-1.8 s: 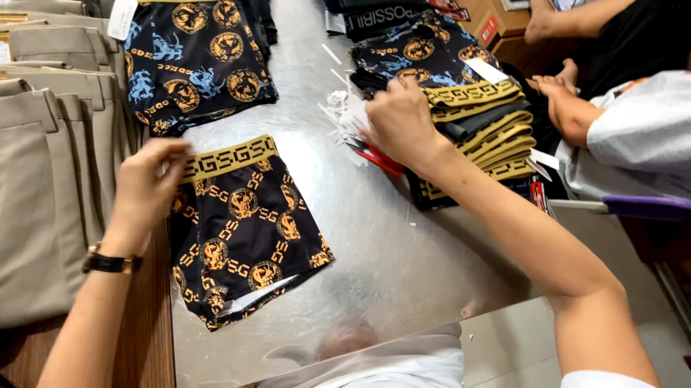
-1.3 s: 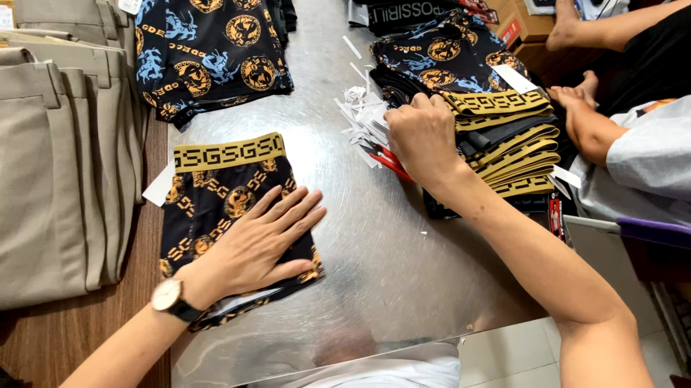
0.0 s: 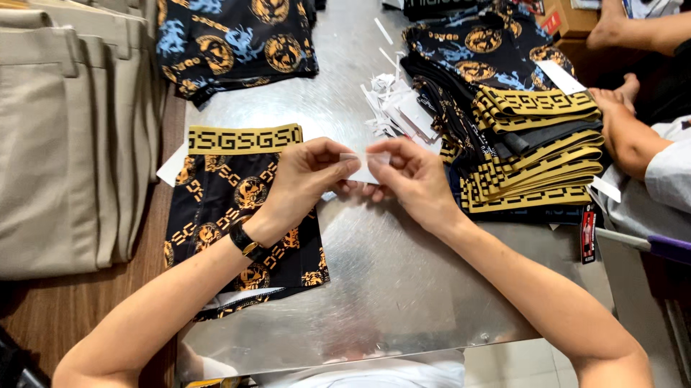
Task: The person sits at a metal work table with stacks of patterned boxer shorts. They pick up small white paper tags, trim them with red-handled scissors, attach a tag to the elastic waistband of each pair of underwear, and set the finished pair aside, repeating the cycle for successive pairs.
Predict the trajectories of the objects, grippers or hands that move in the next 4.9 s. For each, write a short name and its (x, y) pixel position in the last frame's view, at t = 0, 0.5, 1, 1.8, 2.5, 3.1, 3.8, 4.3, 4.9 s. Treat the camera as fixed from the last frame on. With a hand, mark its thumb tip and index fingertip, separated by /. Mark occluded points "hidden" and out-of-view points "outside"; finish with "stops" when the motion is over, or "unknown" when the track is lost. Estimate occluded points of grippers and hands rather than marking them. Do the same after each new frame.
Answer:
white paper tag: (364, 167) (384, 169) (336, 145) (315, 97) (228, 75) (227, 46) outside outside (151, 25)
left hand: (350, 164)/(354, 162) (364, 168)/(369, 159) (320, 146)/(325, 136) (301, 87)/(309, 86) (207, 59)/(219, 56) (203, 38)/(214, 28) outside outside (145, 21)/(144, 1)
right hand: (373, 166)/(367, 153) (397, 172)/(382, 165) (351, 149)/(348, 139) (326, 91)/(321, 89) (243, 59)/(244, 66) (243, 36)/(241, 24) outside (480, 140)/(485, 100) (424, 140)/(424, 128)

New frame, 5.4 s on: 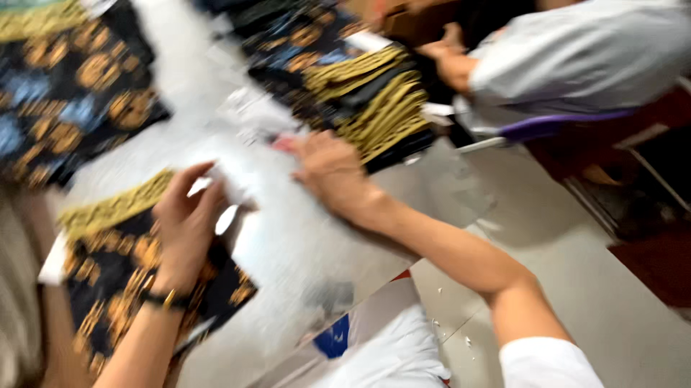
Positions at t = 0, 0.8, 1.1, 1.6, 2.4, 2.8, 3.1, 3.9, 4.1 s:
white paper tag: (223, 181) (211, 202) (204, 192) (210, 193) (188, 164) (190, 168) (193, 172) (189, 183) (188, 185)
red-handled scissors: (285, 143) (248, 189) (240, 197) (240, 174) (208, 180) (206, 189) (207, 193) (202, 199) (202, 202)
left hand: (217, 185)/(214, 167) (209, 205)/(207, 198) (206, 198)/(205, 192) (215, 193)/(216, 187) (196, 174)/(197, 166) (199, 179)/(192, 168) (200, 184)/(193, 174) (195, 191)/(191, 181) (195, 195)/(191, 185)
right hand: (295, 178)/(302, 153) (253, 180)/(234, 193) (239, 196)/(219, 203) (234, 189)/(222, 179) (233, 176)/(224, 186) (228, 186)/(223, 194) (227, 190)/(223, 196) (223, 196)/(223, 202) (222, 198)/(223, 204)

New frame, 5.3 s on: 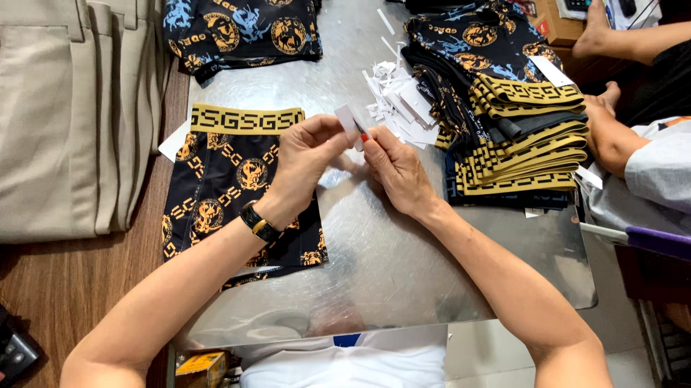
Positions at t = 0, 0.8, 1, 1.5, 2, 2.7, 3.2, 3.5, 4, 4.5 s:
white paper tag: (350, 125) (351, 132) (352, 136) (353, 141) (338, 126) (347, 131) (349, 133) (349, 131) (341, 138) (336, 139)
red-handled scissors: (365, 138) (363, 139) (364, 138) (361, 136) (383, 122) (363, 149) (361, 144) (361, 140) (351, 136) (348, 132)
left hand: (350, 136)/(356, 130) (344, 133)/(352, 133) (346, 137)/(354, 136) (347, 141)/(352, 141) (343, 138)/(344, 126) (339, 132)/(349, 133) (340, 133)/(349, 136) (341, 131)/(347, 131) (334, 132)/(341, 134) (330, 133)/(337, 135)
right hand: (368, 144)/(357, 150) (366, 143)/(354, 151) (367, 142)/(359, 154) (365, 143)/(355, 150) (389, 129)/(400, 101) (364, 143)/(350, 148) (363, 144)/(349, 151) (364, 141)/(352, 152) (358, 138)/(347, 153) (355, 135)/(346, 154)

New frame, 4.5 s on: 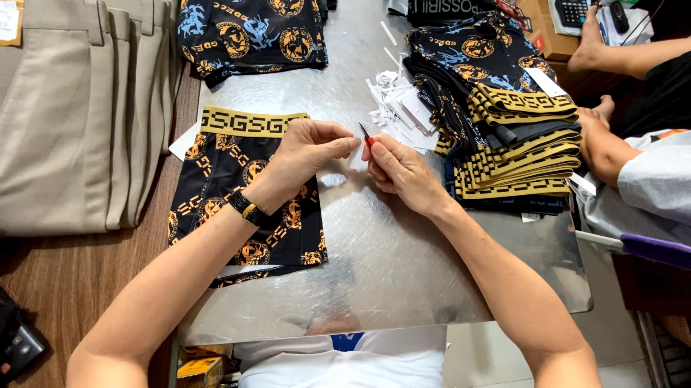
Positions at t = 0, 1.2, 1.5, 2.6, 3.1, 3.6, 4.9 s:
white paper tag: (357, 149) (358, 133) (357, 134) (354, 144) (346, 141) (344, 117) (361, 113)
red-handled scissors: (369, 142) (369, 140) (369, 139) (365, 138) (389, 140) (379, 137) (392, 131)
left hand: (352, 143)/(358, 145) (350, 130)/(358, 132) (351, 129)/(358, 131) (348, 136)/(353, 138) (343, 132)/(346, 135) (343, 118)/(345, 115) (353, 124)/(358, 116)
right hand: (377, 145)/(367, 164) (373, 141)/(365, 156) (374, 142)/(360, 154) (372, 138)/(364, 160) (388, 123)/(374, 147) (383, 127)/(365, 141) (402, 114)/(375, 128)

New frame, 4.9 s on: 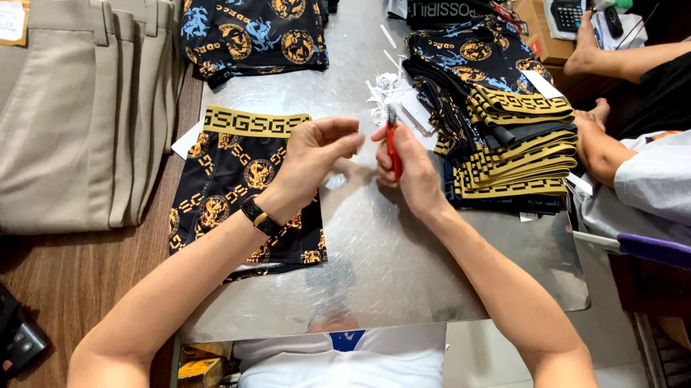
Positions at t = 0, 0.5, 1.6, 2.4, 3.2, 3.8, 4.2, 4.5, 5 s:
white paper tag: (364, 127) (359, 121) (364, 128) (365, 134) (367, 136) (367, 139) (363, 128) (355, 126) (349, 118)
red-handled scissors: (393, 143) (372, 153) (376, 152) (374, 149) (377, 141) (407, 127) (407, 129) (400, 132) (380, 147)
left hand: (357, 137)/(361, 129) (352, 126)/(358, 123) (357, 131)/(363, 130) (358, 131)/(361, 131) (359, 139)/(362, 137) (362, 138)/(365, 139) (362, 138)/(363, 137) (360, 136)/(362, 138) (350, 124)/(349, 131)
right hand: (402, 129)/(377, 140) (379, 143)/(360, 156) (382, 142)/(366, 160) (382, 138)/(367, 157) (382, 135)/(371, 155) (386, 134)/(385, 141) (386, 134)/(385, 137) (379, 138)/(377, 142) (387, 136)/(367, 152)

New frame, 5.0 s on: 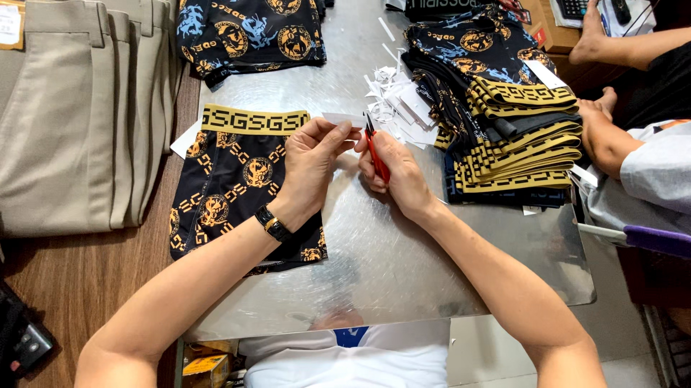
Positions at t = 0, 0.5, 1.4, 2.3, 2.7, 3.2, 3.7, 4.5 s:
white paper tag: (342, 120) (343, 120) (346, 120) (353, 129) (370, 148) (364, 135) (358, 113) (365, 131)
red-handled scissors: (375, 148) (374, 149) (378, 149) (384, 150) (390, 137) (395, 138) (375, 143) (389, 153)
left hand: (343, 126)/(343, 133) (344, 126)/(345, 133) (347, 126)/(349, 130) (355, 135)/(356, 142) (363, 155)/(371, 145) (356, 137)/(363, 139) (349, 125)/(356, 121) (358, 133)/(361, 135)
right hand: (381, 137)/(361, 153) (380, 136)/(363, 156) (384, 137)/(372, 160) (387, 137)/(380, 163) (378, 146)/(383, 160) (404, 127)/(379, 143) (383, 142)/(366, 159) (391, 143)/(380, 166)

